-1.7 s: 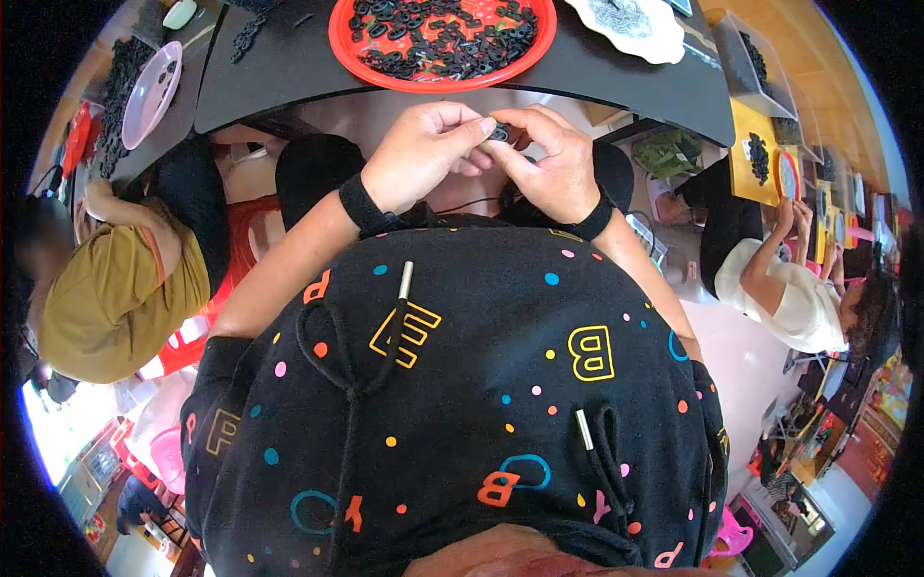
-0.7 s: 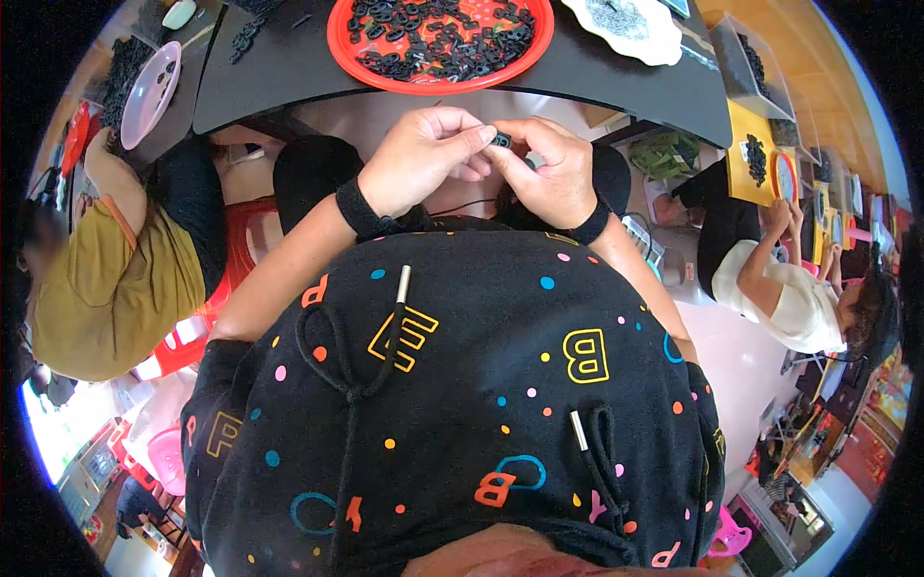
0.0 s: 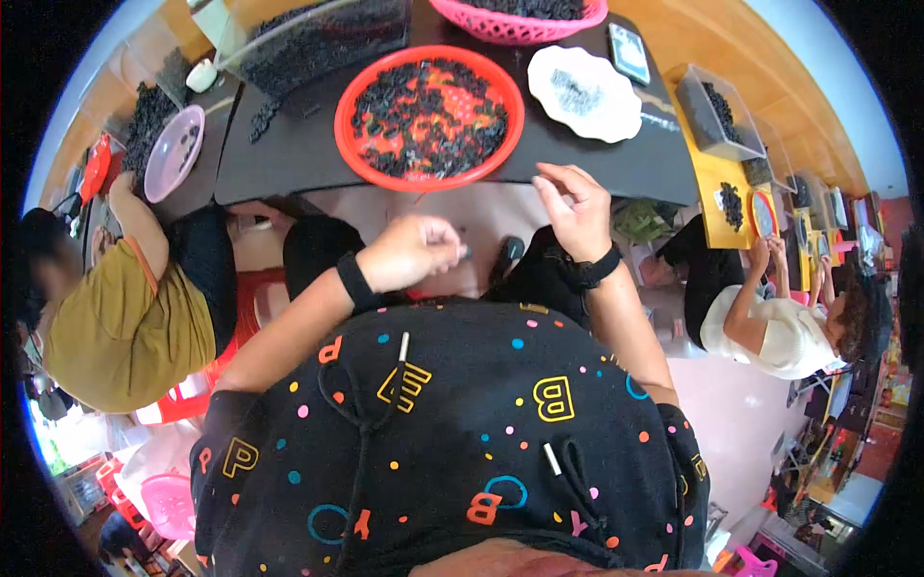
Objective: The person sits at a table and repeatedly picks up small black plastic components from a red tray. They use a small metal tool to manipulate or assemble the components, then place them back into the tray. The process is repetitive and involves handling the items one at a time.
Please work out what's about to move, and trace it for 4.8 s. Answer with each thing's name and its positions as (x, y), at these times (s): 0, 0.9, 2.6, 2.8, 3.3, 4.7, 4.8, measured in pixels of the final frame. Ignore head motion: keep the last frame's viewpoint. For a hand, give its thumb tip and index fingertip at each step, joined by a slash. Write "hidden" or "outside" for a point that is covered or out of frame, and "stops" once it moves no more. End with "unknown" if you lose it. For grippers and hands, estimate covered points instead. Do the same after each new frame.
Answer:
left hand: (463, 249)/(459, 257) (436, 170)/(436, 159) (393, 135)/(389, 130) (396, 137)/(392, 133) (400, 156)/(396, 150) (390, 106)/(397, 123) (392, 107)/(398, 123)
right hand: (538, 184)/(540, 170) (557, 151)/(550, 147) (567, 148)/(560, 145) stops

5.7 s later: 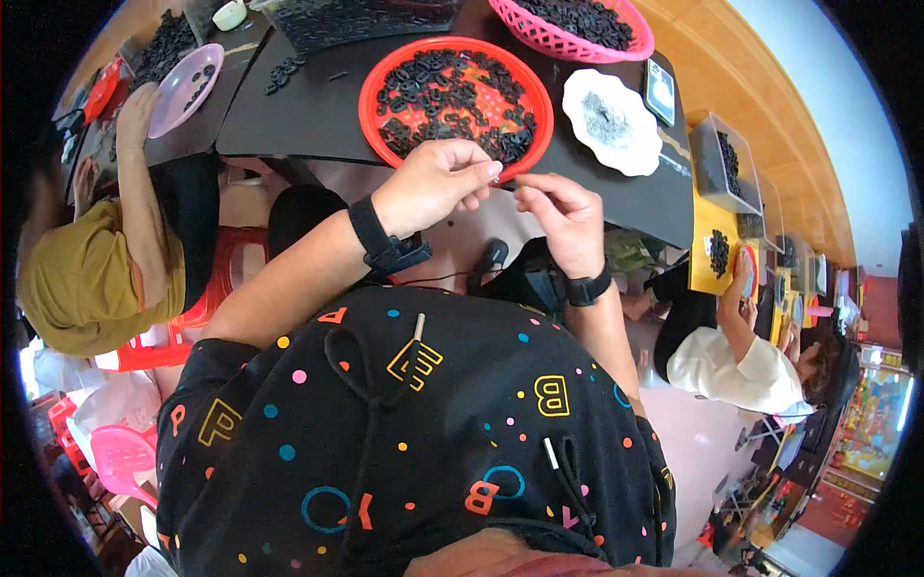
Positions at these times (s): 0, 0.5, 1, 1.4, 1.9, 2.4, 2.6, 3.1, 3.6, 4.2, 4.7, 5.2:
small metal spring: (508, 182) (499, 191) (504, 192) (503, 191) (503, 190) (500, 192) (500, 193) (499, 195) (495, 202) (491, 205) stops
left hand: (494, 163)/(490, 180) (499, 180)/(495, 198) (502, 192)/(504, 202) (500, 193)/(500, 202) (498, 193)/(500, 193) (488, 195)/(490, 186) (485, 201)/(487, 192) (490, 199)/(490, 192) (488, 212)/(488, 212) (482, 209)/(479, 199) (422, 113)/(414, 104) (442, 145)/(440, 133)
right hand: (528, 192)/(522, 179) (507, 199)/(504, 191) (515, 195)/(513, 189) (512, 192)/(511, 188) (511, 193)/(510, 192) (509, 197)/(508, 196) (502, 203)/(503, 204) (507, 197)/(502, 203) (505, 207)/(503, 200) (499, 209)/(499, 211) (504, 210)/(503, 214) (502, 212)/(495, 205)

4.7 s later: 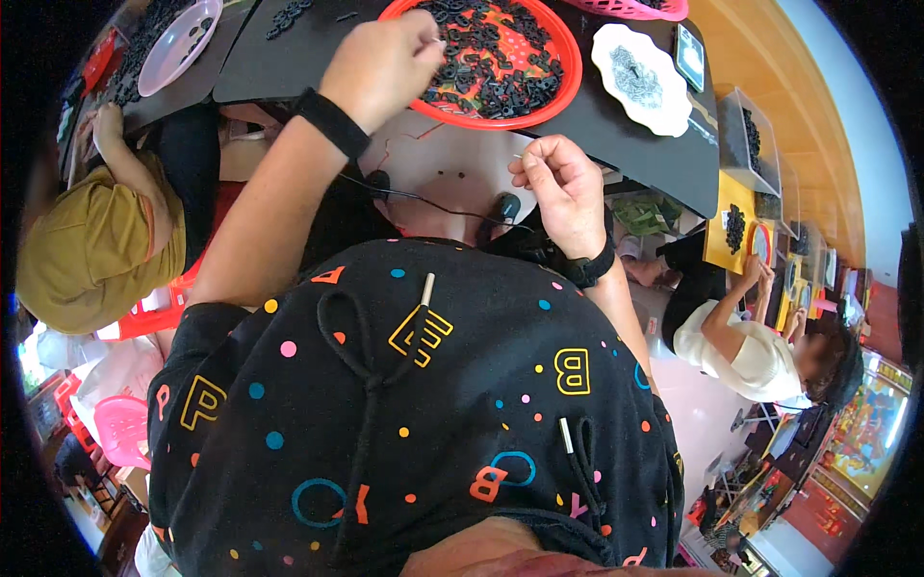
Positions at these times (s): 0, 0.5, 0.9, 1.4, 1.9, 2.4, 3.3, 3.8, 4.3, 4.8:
small metal spring: (518, 156) (517, 158) (515, 161) (534, 141) (543, 142) hidden hidden hidden hidden hidden
small black plastic clip: hidden hidden (473, 87) (501, 109) (537, 139) (538, 141) (532, 143) (525, 152) (530, 147) (541, 142)
left hand: (441, 51)/(432, 43) (460, 87)/(458, 75) (461, 86)/(470, 76) (506, 108)/(507, 106) (526, 134)/(531, 137) (532, 139)/(534, 144) (526, 141)/(531, 136) (516, 150)/(526, 125) (444, 50)/(449, 37) (460, 55)/(451, 47)
right hand: (528, 157)/(526, 161) (524, 160)/(518, 152) (521, 163)/(516, 154) (542, 147)/(537, 142) (552, 148)/(546, 141) (546, 149)/(541, 149) (545, 144)/(535, 138) (535, 153)/(529, 152) (543, 148)/(536, 150) (556, 142)/(546, 146)

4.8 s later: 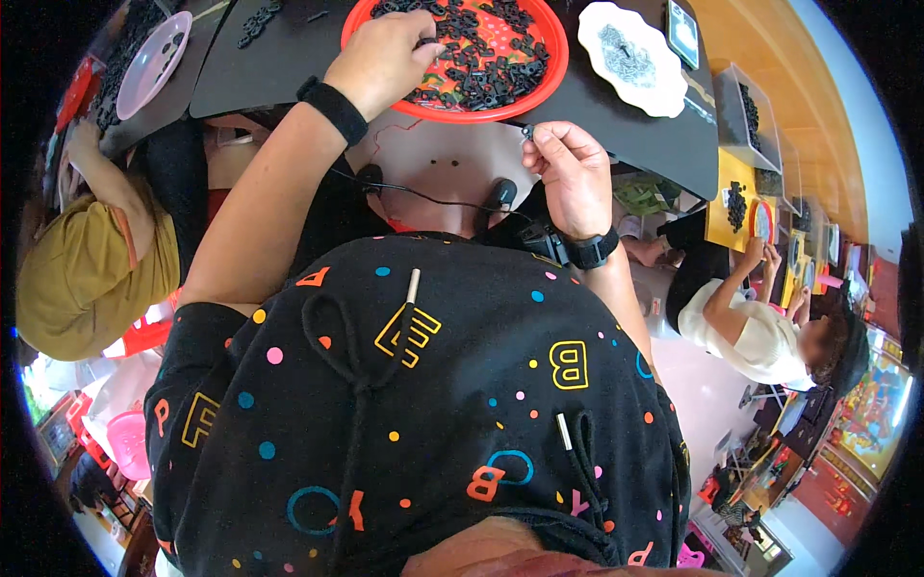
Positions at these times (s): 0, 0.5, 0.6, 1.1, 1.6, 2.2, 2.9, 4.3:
small black plastic clip: (527, 131) (525, 133) (527, 135) (528, 146) (524, 152) (517, 158) (520, 153) (508, 158)
black plastic ring: (429, 42) (455, 85) (461, 95) (493, 153) (488, 154) (495, 168) (495, 165) (503, 172)
left hand: (436, 46)/(426, 38) (495, 149)/(504, 149) (489, 143)/(500, 144) (482, 156)/(494, 154) (474, 145)/(487, 150) (483, 157)/(493, 161) (490, 160)/(505, 154) (492, 168)/(504, 155)
right hand: (544, 131)/(533, 135) (542, 134)/(531, 137) (544, 136)/(534, 138) (544, 150)/(537, 146) (543, 158)/(533, 153) (531, 162)/(523, 149) (536, 157)/(529, 143) (518, 164)/(515, 154)

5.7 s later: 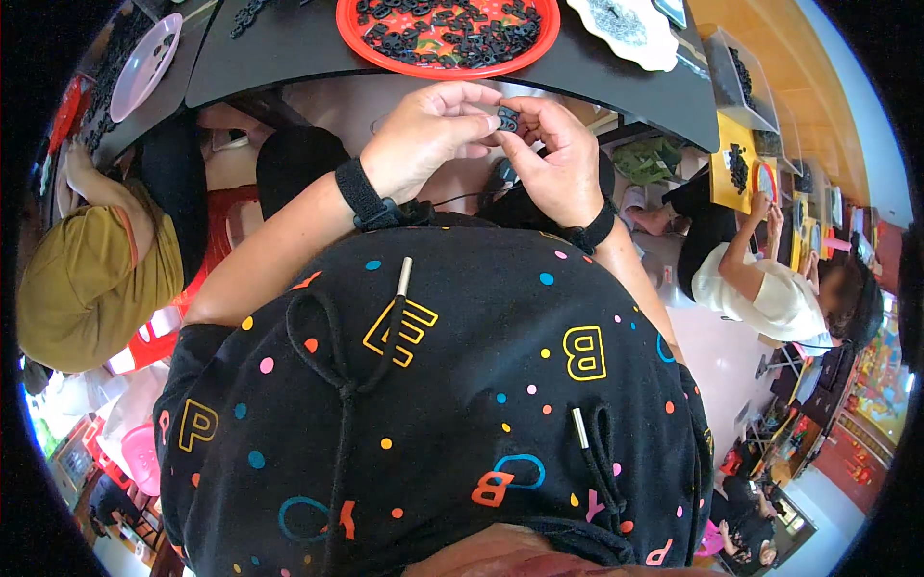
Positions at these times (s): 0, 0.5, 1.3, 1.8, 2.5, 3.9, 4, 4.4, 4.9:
left hand: (493, 115)/(502, 103) (496, 115)/(504, 121) (499, 119)/(507, 127) (502, 126)/(504, 133) outside (331, 25)/(345, 11) (329, 26)/(345, 10) (327, 27)/(342, 11) (343, 12)/(340, 5)
right hand: (501, 134)/(507, 107) (498, 137)/(506, 112) (506, 136)/(512, 120) (507, 139)/(510, 118) (549, 139)/(548, 124) (587, 34)/(572, 28) (587, 35)/(572, 28) (586, 32)/(570, 26) (572, 36)/(575, 24)

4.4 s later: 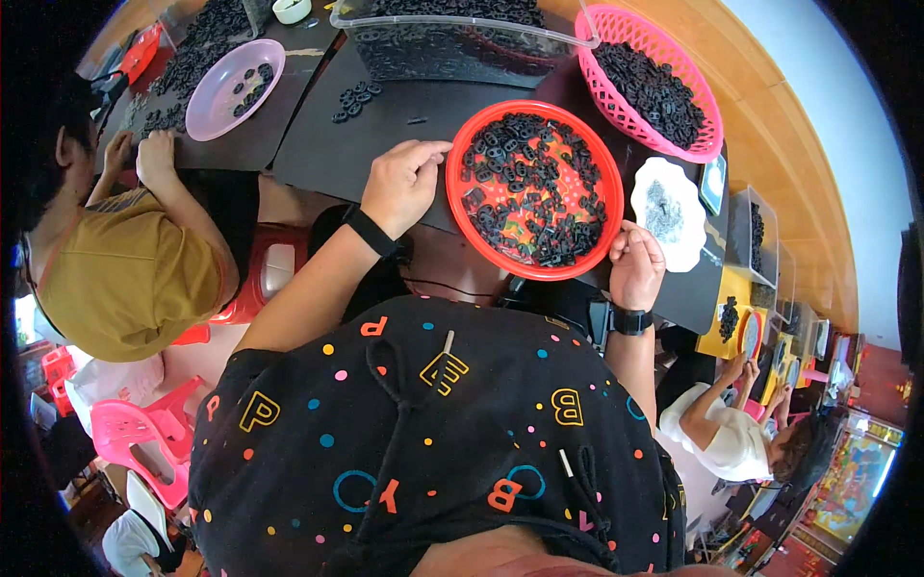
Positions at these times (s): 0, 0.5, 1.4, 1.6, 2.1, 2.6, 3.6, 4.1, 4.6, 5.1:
small black plastic piece: hidden hidden hidden hidden hidden hidden (510, 215) (511, 215) (515, 210) (545, 235)
left hand: (429, 159)/(447, 147) (447, 149)/(444, 135) (448, 166)/(448, 133) (446, 170)/(443, 137) (437, 185)/(434, 156) (506, 233)/(514, 212) (508, 219)/(515, 207) (504, 216)/(512, 206) (510, 212)/(515, 203) (538, 239)/(543, 229)
right hand: (636, 234)/(625, 223) (623, 227)/(629, 214) (617, 228)/(629, 209) (616, 228)/(625, 208) (612, 226)/(620, 209) (609, 225)/(614, 213) (536, 238)/(536, 234) (536, 244)/(535, 242) (544, 240)/(546, 238) (559, 242)/(559, 240)

